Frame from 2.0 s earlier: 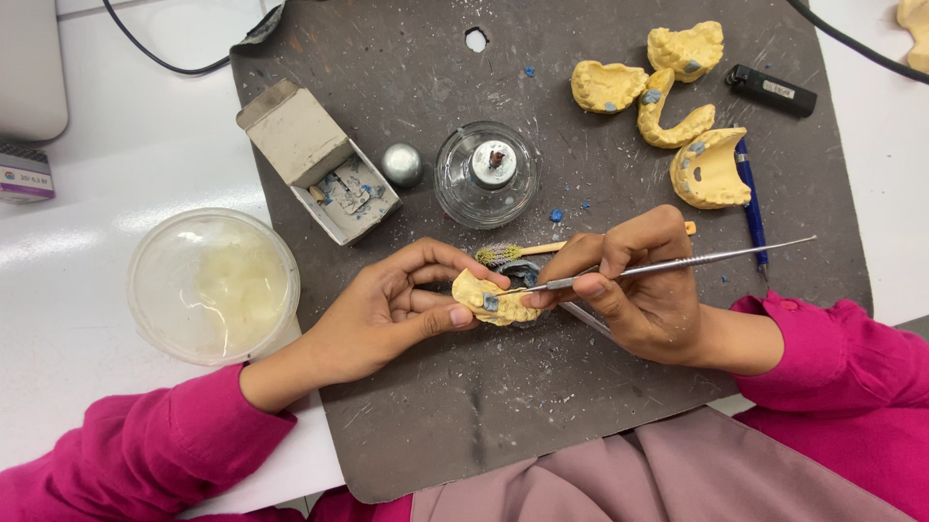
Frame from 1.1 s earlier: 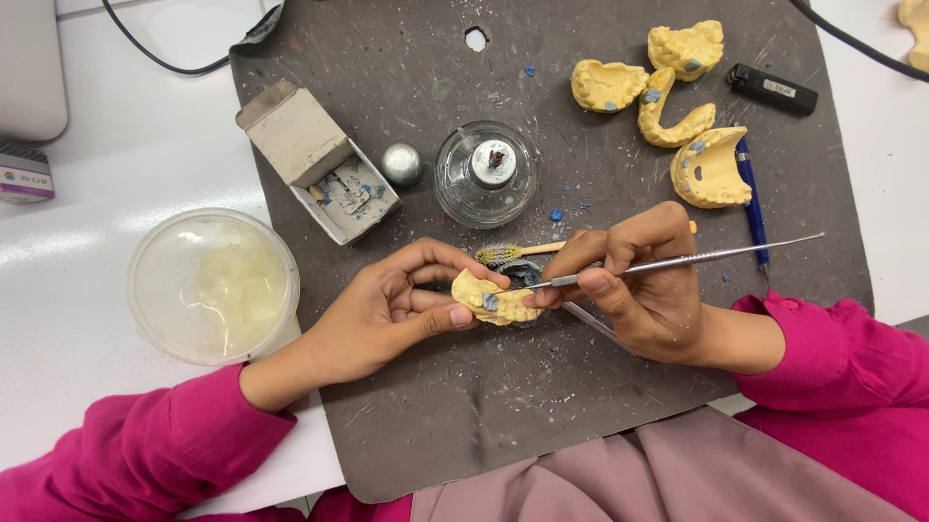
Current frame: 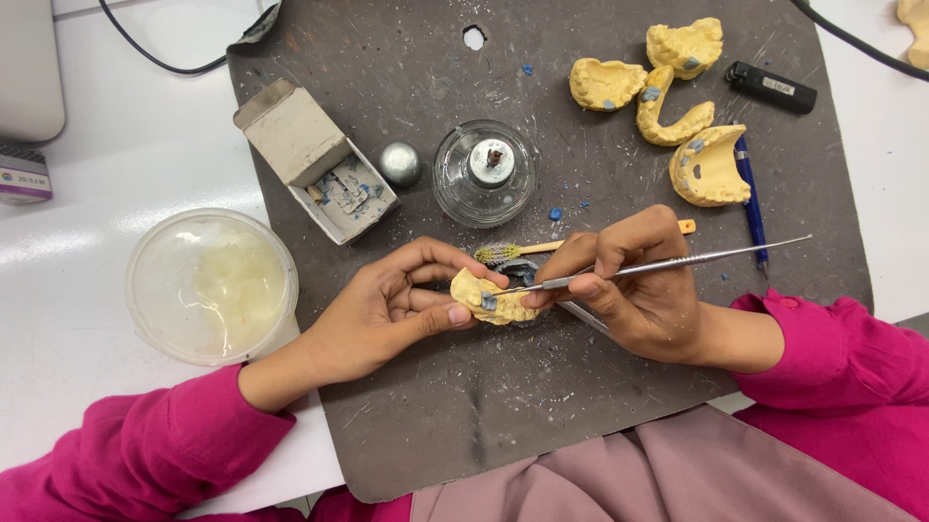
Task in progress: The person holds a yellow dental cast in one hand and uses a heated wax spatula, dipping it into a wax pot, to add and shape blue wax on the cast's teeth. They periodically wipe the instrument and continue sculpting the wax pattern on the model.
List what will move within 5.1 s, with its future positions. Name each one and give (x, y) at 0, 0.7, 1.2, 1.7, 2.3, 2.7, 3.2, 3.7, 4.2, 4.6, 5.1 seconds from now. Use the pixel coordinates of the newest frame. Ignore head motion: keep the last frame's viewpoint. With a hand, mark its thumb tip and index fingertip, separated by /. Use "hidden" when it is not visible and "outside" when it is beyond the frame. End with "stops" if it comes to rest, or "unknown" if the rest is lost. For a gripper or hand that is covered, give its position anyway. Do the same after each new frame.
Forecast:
metal wax spatula: (650, 265) (657, 261) (657, 262) (653, 264) (650, 265) (657, 262) (656, 262) (656, 262) (649, 266) (656, 262) (701, 240)
right hand: (586, 282)/(610, 257) (593, 273)/(612, 250) (591, 271)/(612, 249) (590, 279)/(612, 254) (587, 279)/(609, 254) (592, 274)/(611, 249) (590, 272)/(612, 251) (591, 272)/(613, 251) (584, 282)/(608, 259) (594, 275)/(612, 251) (650, 242)/(673, 223)

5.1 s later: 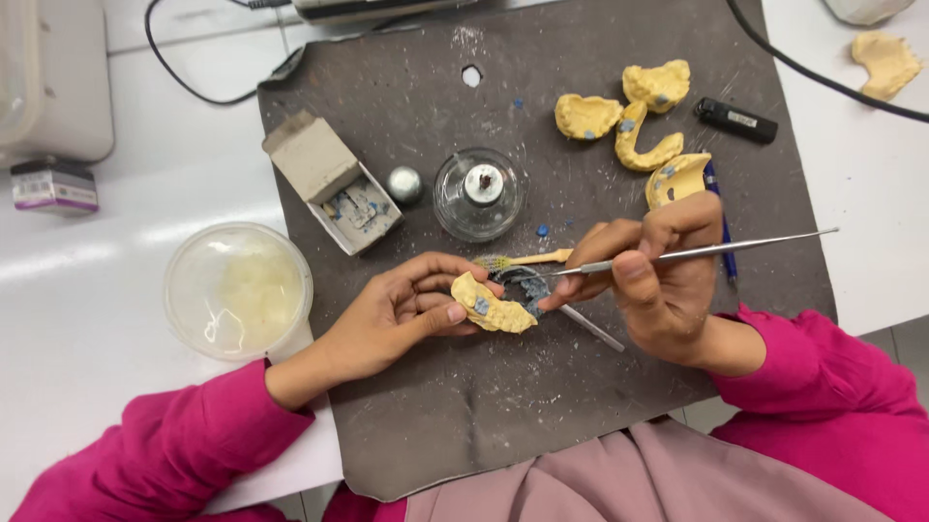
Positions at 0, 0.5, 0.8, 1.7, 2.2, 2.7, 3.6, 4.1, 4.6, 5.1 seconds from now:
yellow partial dental cast with blue wax: (491, 307) (488, 301) (486, 298) (481, 284) (473, 275) (459, 275) (462, 298) (489, 310) stops
metal wax spatula: (676, 255) (641, 247) (638, 243) (637, 233) (657, 207) (625, 179) (629, 261) (598, 335) (608, 336) (611, 334)
left hand: (459, 303)/(483, 270) (456, 298)/(479, 267) (453, 296)/(476, 264) (455, 276)/(477, 247) (449, 262)/(476, 235) (438, 253)/(475, 230) (446, 262)/(492, 243) (470, 301)/(503, 251) (473, 311)/(500, 256) (472, 316)/(497, 260)
right hand: (630, 256)/(652, 240) (607, 246)/(626, 234) (605, 242)/(622, 232) (604, 236)/(625, 223) (615, 209)/(642, 188) (601, 182)/(614, 163) (564, 261)/(596, 240) (542, 317)/(574, 316) (550, 314)/(577, 316) (551, 319)/(578, 318)

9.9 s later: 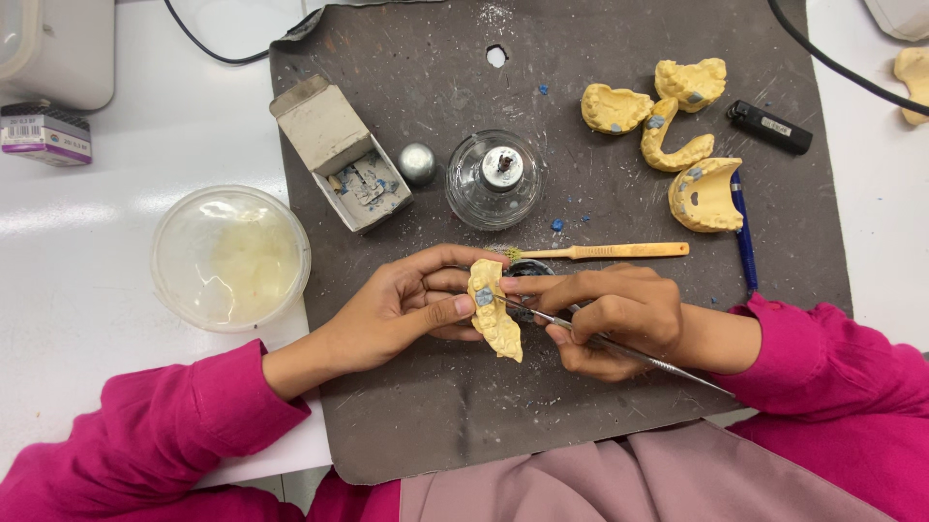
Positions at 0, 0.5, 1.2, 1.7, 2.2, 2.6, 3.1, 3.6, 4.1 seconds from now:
yellow partial dental cast with blue wax: (492, 309) (479, 299) (481, 291) (483, 290) (484, 286) (482, 312) (473, 288) (467, 273) (459, 273)
metal wax spatula: (613, 344) (657, 235) (596, 173) stops
orange toothbrush: (592, 252) (592, 252) (598, 249) (603, 254) (577, 270) (641, 277) (580, 284) (620, 229) (634, 226)
left hand: (468, 300)/(499, 260) (463, 281)/(500, 251) (463, 282)/(506, 236) (472, 294)/(505, 235) (473, 298)/(500, 233) (464, 327)/(506, 247) (453, 281)/(501, 238) (458, 267)/(499, 226) (472, 289)/(487, 243)
right hand: (548, 322)/(577, 325) (614, 217)/(631, 214) (592, 265)/(589, 236) (620, 251)/(608, 240) (593, 283)/(581, 267) (660, 268)/(648, 257) (612, 268)/(599, 255) (638, 234)/(631, 212) (596, 323)/(615, 288)

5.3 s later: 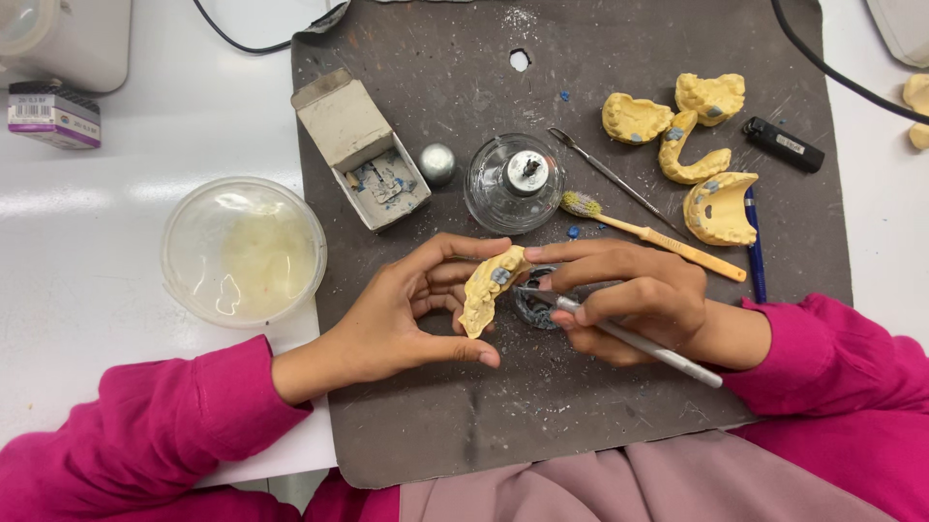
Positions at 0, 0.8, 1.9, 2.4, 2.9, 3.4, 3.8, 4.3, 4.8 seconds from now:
right hand: (553, 314)/(582, 302) (540, 321)/(572, 319) (540, 310)/(579, 313) (541, 308)/(579, 311) stops

